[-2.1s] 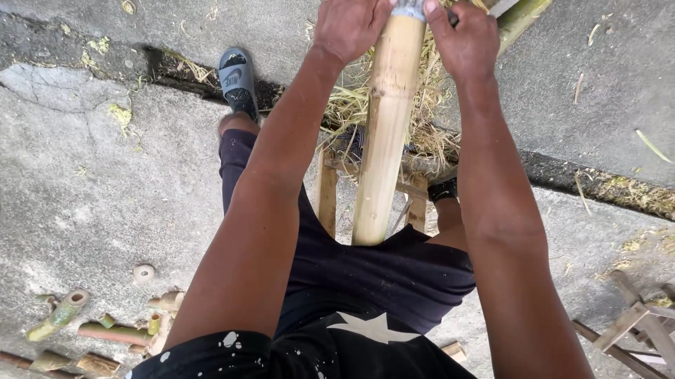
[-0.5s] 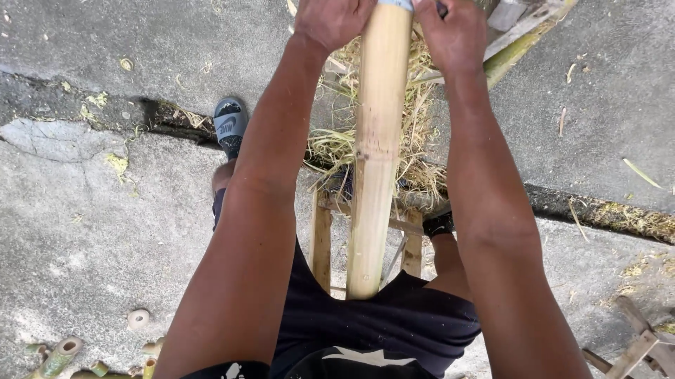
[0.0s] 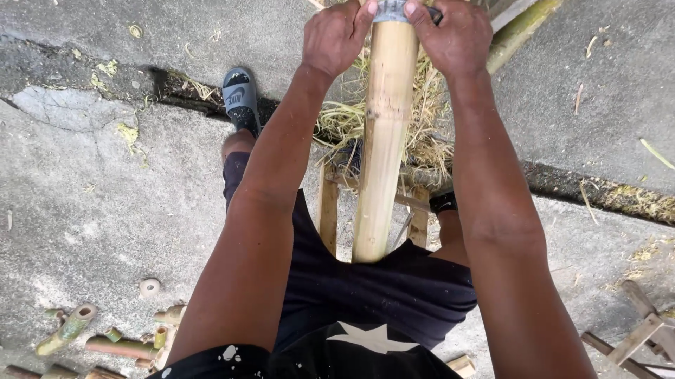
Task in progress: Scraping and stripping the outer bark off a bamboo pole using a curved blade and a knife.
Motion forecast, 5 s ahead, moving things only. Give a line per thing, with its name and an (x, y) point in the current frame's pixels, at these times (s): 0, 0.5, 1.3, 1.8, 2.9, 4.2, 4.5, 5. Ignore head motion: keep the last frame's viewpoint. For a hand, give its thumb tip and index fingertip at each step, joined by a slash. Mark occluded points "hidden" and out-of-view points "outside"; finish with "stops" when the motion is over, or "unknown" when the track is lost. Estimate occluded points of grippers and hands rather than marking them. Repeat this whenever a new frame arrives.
curved metal scraping blade: (391, 11) (369, 116) (364, 255) (387, 89) (364, 240) (390, 132) (380, 191) (374, 224)
left hand: (373, 8)/(358, 21) (355, 114)/(342, 128) (353, 248)/(337, 254) (375, 90)/(354, 98) (355, 243)/(339, 248) (387, 134)/(366, 136) (378, 199)/(357, 200) (366, 236)/(352, 229)
right hand: (408, 10)/(427, 13) (384, 116)/(406, 130) (378, 252)/(392, 255) (402, 92)/(414, 108) (374, 241)/(382, 235) (400, 129)/(402, 143) (391, 192)/(393, 195) (393, 219)/(396, 215)

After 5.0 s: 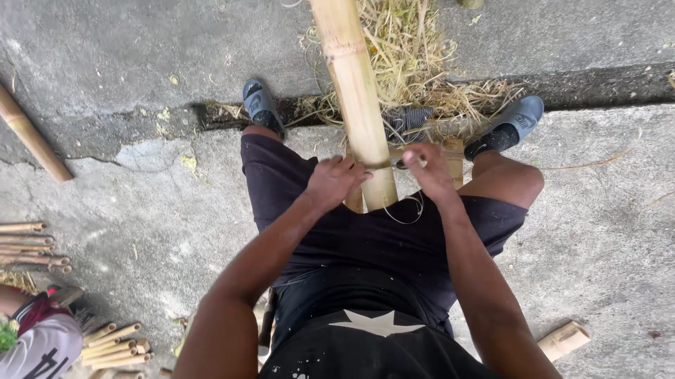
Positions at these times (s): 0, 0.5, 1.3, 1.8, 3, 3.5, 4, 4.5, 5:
curved metal scraping blade: (382, 165) (381, 172) (369, 99) (368, 54) (372, 67) (381, 145) (376, 74) (373, 10) outside
left hand: (369, 177)/(355, 174) (359, 172)/(361, 157) (344, 71)/(341, 94) (341, 26)/(341, 52) (341, 39)/(337, 62) (361, 123)/(357, 135) (359, 38)/(352, 61) outside outside
right hand: (402, 156)/(412, 154) (405, 148)/(412, 147) (403, 62)/(406, 66) (402, 24)/(398, 40) (412, 20)/(408, 26) (400, 99)/(399, 101) (394, 43)/(391, 50) outside/(394, 14) outside

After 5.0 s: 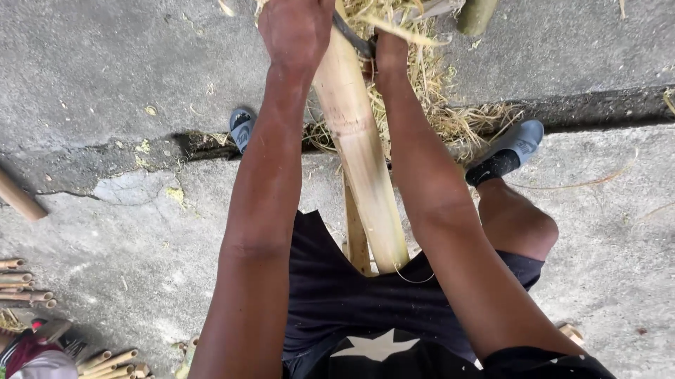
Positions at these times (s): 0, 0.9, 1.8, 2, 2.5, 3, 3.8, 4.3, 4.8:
curved metal scraping blade: (352, 36) (351, 189) (344, 64) (346, 81) (351, 131) (372, 217) (327, 105) (333, 130) (321, 132)
left hand: outside/(316, 3) (313, 168)/(320, 182) (331, 67)/(311, 65) (334, 80)/(312, 81) (339, 138)/(323, 143) (359, 227)/(345, 227) (311, 118)/(296, 123) (315, 134)/(303, 141) (303, 136)/(294, 139)
right hand: (383, 26)/(373, 42) (386, 168)/(409, 141) (358, 72)/(374, 89) (358, 81)/(374, 97) (362, 130)/(381, 142) (380, 216)/(393, 209) (338, 112)/(352, 117) (343, 129)/(354, 132) (332, 129)/(342, 134)

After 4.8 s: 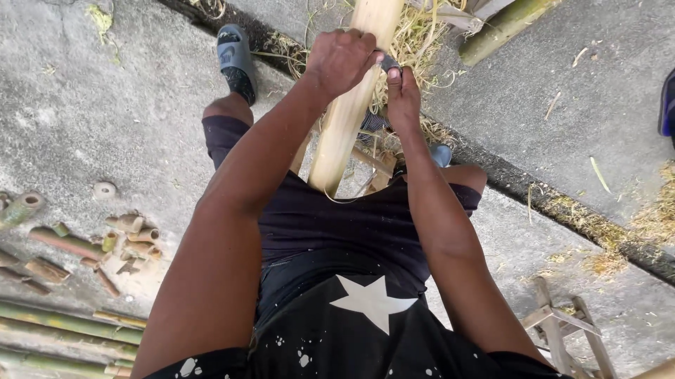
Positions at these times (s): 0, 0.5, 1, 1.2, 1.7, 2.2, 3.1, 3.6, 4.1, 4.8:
curved metal scraping blade: (388, 62) (386, 97) (388, 126) (413, 84) (446, 99) outside (382, 171) (429, 61) (413, 91) (409, 168)
left hand: (383, 53)/(365, 50) (378, 95)/(359, 90) (377, 127)/(362, 123) (404, 87)/(389, 82) (438, 95)/(421, 92) outside (375, 169)/(361, 167) (419, 62)/(397, 58) (407, 87)/(387, 83) (401, 170)/(384, 164)
right hand: (393, 67)/(391, 78) (391, 103)/(387, 111) (396, 129)/(396, 131) (423, 88)/(429, 95) (449, 97)/(454, 110) (439, 10)/(437, 33) (385, 168)/(390, 174) (426, 68)/(428, 84) (414, 90)/(419, 102) (411, 169)/(416, 174)

